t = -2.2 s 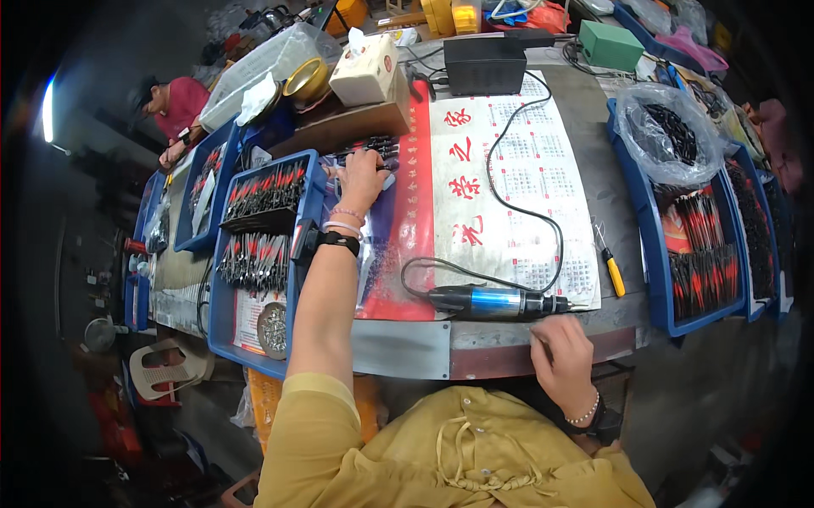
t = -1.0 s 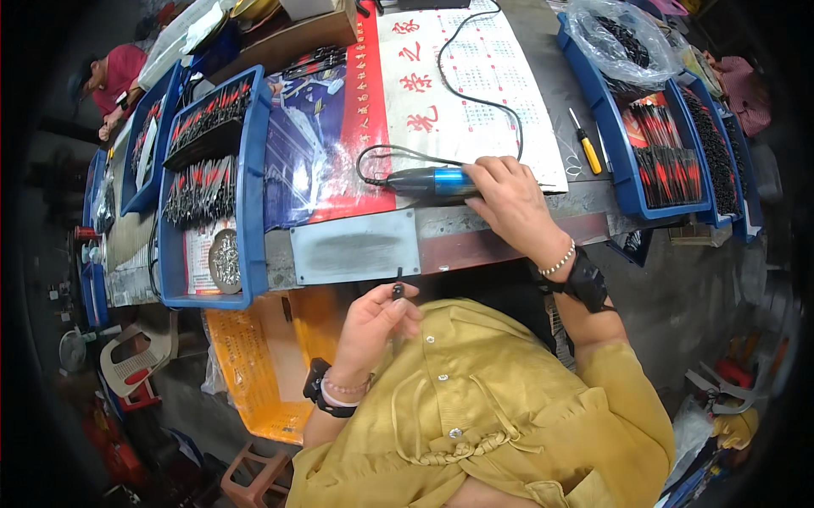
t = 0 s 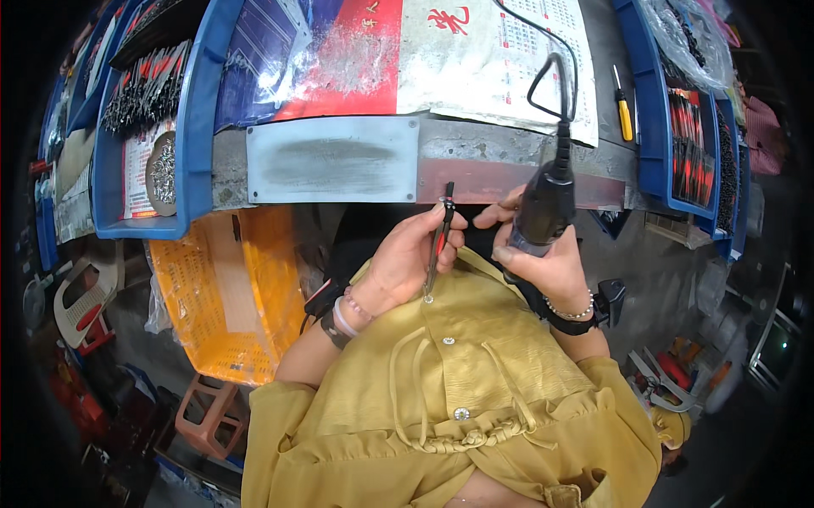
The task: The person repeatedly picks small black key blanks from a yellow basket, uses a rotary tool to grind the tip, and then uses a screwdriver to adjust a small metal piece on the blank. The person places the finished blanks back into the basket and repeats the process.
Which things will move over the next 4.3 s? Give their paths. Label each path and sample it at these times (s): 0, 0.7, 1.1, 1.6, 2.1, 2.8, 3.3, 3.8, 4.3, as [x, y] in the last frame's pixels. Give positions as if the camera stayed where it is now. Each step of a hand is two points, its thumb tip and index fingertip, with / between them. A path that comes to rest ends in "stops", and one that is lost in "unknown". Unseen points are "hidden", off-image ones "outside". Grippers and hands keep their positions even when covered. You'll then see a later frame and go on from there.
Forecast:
black and red drawing compass: [440, 240] [438, 235] [441, 238] [446, 239] [454, 212] stops
black and blue corded rotary tool: [539, 218] [514, 195] [496, 188] [512, 232] [542, 227] [477, 235] [473, 231] [483, 231] [461, 205]
left hand: [437, 203]/[462, 222] [432, 198]/[454, 224] [435, 202]/[460, 229] [442, 205]/[472, 222] [456, 220]/[475, 224] [460, 224]/[476, 224] [462, 225]/[477, 226] stops
right hand: [496, 252]/[504, 202] [474, 232]/[476, 169] [465, 223]/[467, 180] [472, 268]/[474, 213] [538, 303]/[610, 192] [470, 322]/[536, 249] [468, 319]/[528, 243] [477, 321]/[537, 245] [464, 305]/[521, 196]

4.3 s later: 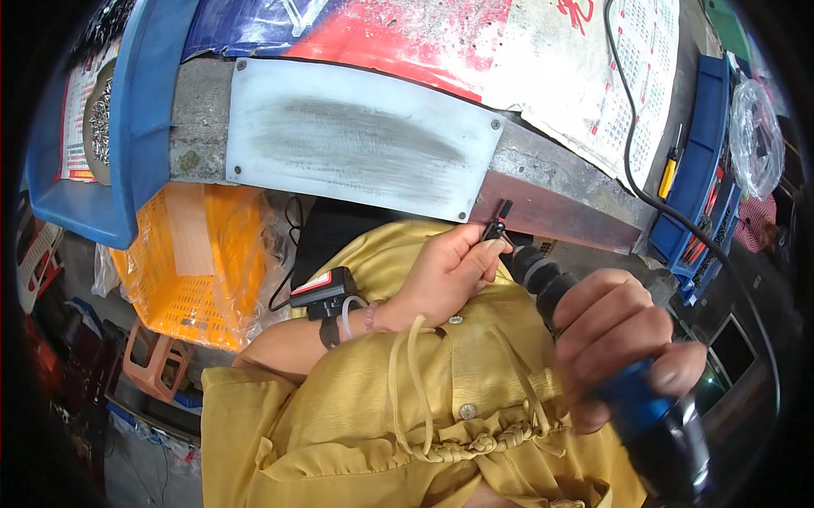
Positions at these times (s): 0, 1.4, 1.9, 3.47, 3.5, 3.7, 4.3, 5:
black and red drawing compass: [493, 230] [495, 230] [492, 235] [490, 233] [490, 234] [454, 244] [486, 226] [491, 229]
black and blue corded rotary tool: [618, 378] [590, 389] [595, 379] [583, 342] [581, 328] [701, 334] [641, 383] [635, 367]
left hand: [497, 242]/[509, 254] [498, 245]/[509, 254] [498, 251]/[495, 267] [495, 243]/[500, 249] [492, 244]/[498, 248] [460, 258]/[464, 258] [491, 240]/[502, 239] [495, 244]/[505, 249]
right hand: [553, 423]/[660, 382] [536, 432]/[616, 410] [539, 430]/[620, 391] [534, 364]/[592, 314] [519, 340]/[573, 288] [699, 406]/[741, 354] [594, 427]/[683, 376] [593, 413]/[676, 361]

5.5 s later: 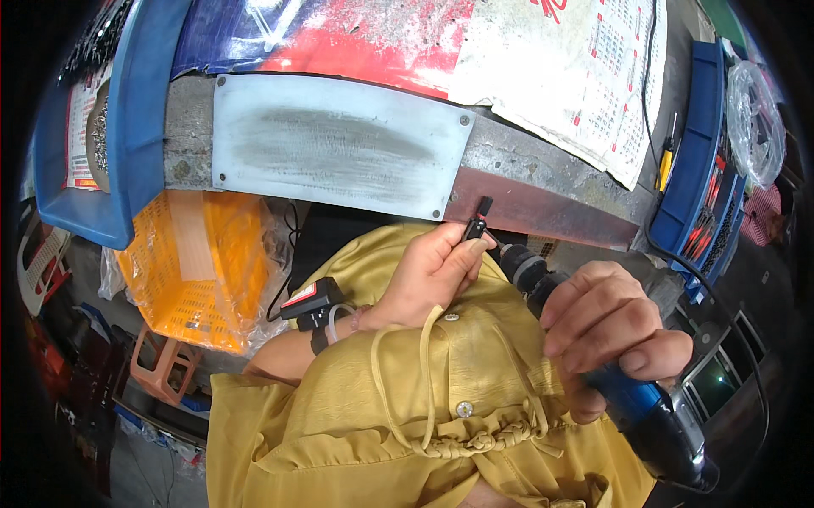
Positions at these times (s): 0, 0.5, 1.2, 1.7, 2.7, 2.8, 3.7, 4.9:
black and red drawing compass: [474, 229] [473, 234] [461, 226] [450, 259] [436, 257] [436, 258] [444, 258] [392, 221]
black and blue corded rotary tool: [613, 375] [600, 367] [695, 244] [565, 120] stops
yellow-handled screwdriver: [668, 159] [668, 159] [668, 159] [668, 159] [668, 159] [668, 159] [663, 128] [460, 262]
left hand: [481, 244]/[492, 250] [484, 246]/[483, 264] [464, 236]/[490, 232] [454, 245]/[466, 230] [430, 259]/[437, 242] [428, 260]/[435, 245] [444, 246]/[464, 245] [393, 234]/[392, 205]
right hand: [568, 415]/[633, 363] [548, 412]/[616, 362] [657, 228]/[694, 163] [502, 234]/[517, 201] [412, 297]/[419, 304] [413, 299]/[421, 305] [664, 148]/[669, 143] [476, 294]/[476, 260]

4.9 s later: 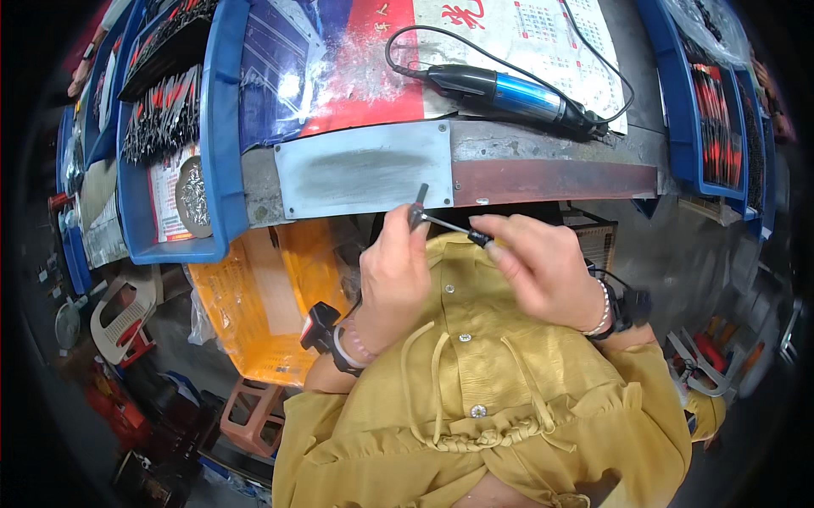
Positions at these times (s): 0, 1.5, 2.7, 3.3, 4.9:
black and red drawing compass: [415, 217] [401, 202] [401, 218] [402, 217] [454, 257]
yellow-handled screwdriver: [476, 236] [453, 221] [456, 229] [464, 242] [643, 101]
left hand: [417, 226]/[413, 206] [409, 210]/[400, 194] [409, 222]/[406, 213] [412, 219]/[409, 220] [447, 264]/[452, 259]
right hand: [493, 257]/[479, 225] [448, 224]/[429, 210] [467, 230]/[456, 222] [457, 253]/[440, 225] [441, 291]/[458, 304]

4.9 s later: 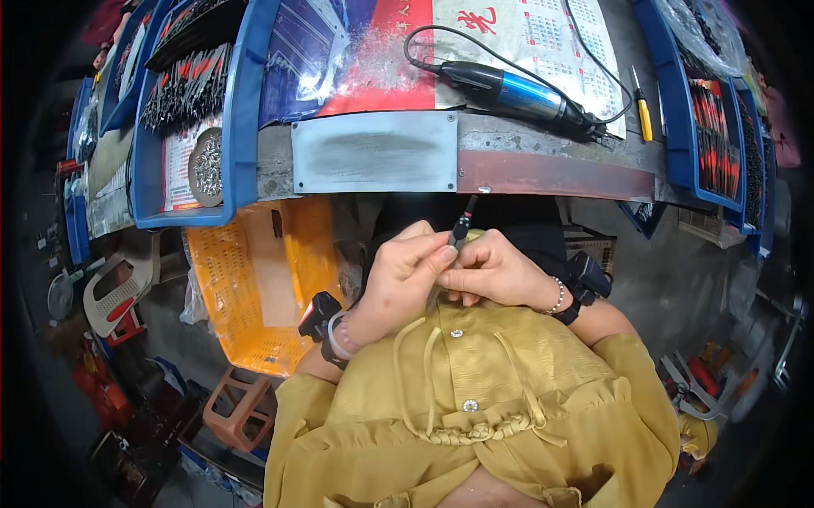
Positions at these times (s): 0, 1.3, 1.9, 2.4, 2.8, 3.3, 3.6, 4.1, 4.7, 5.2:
black and red drawing compass: [454, 241] [443, 248] [437, 227] [435, 240] [429, 248] [424, 217] [435, 247] [428, 259] [433, 255] [421, 288]
left hand: [447, 247]/[452, 243] [437, 258]/[440, 254] [431, 240]/[438, 227] [425, 250]/[427, 250] [428, 239]/[454, 232] [418, 249]/[424, 231] [435, 260]/[430, 244] [422, 258]/[430, 252] [433, 254]/[443, 255] [434, 257]/[460, 256]
right hand: [440, 274]/[455, 290] [433, 286]/[449, 300] [426, 259]/[435, 275] [423, 272]/[430, 287] [425, 272]/[430, 287] [462, 219]/[447, 197] [445, 232]/[431, 234] [449, 225]/[431, 236] [439, 231]/[439, 243] [449, 219]/[452, 239]

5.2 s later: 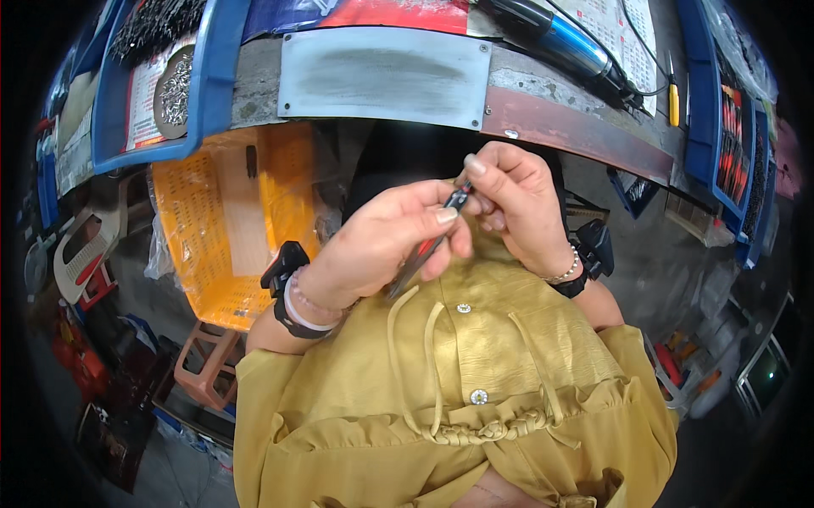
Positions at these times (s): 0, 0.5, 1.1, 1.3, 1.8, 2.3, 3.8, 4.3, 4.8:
black and red drawing compass: [430, 241] [446, 167] [445, 164] [458, 175] [465, 183] [470, 188] [246, 168] [261, 153] [263, 155]
left hand: [450, 205]/[477, 207] [406, 174]/[431, 135] [433, 192]/[436, 144] [447, 207]/[450, 155] [464, 207]/[460, 140] [454, 204]/[464, 151] [245, 168]/[243, 169] [259, 151]/[256, 148] [258, 149]/[259, 147]
right hand: [473, 161]/[472, 185] [527, 139]/[510, 141] [448, 182]/[448, 155] [455, 176]/[460, 169] [476, 173]/[488, 175] [483, 158]/[476, 171] [425, 100]/[419, 95] [419, 114]/[420, 98] [414, 110]/[414, 97]

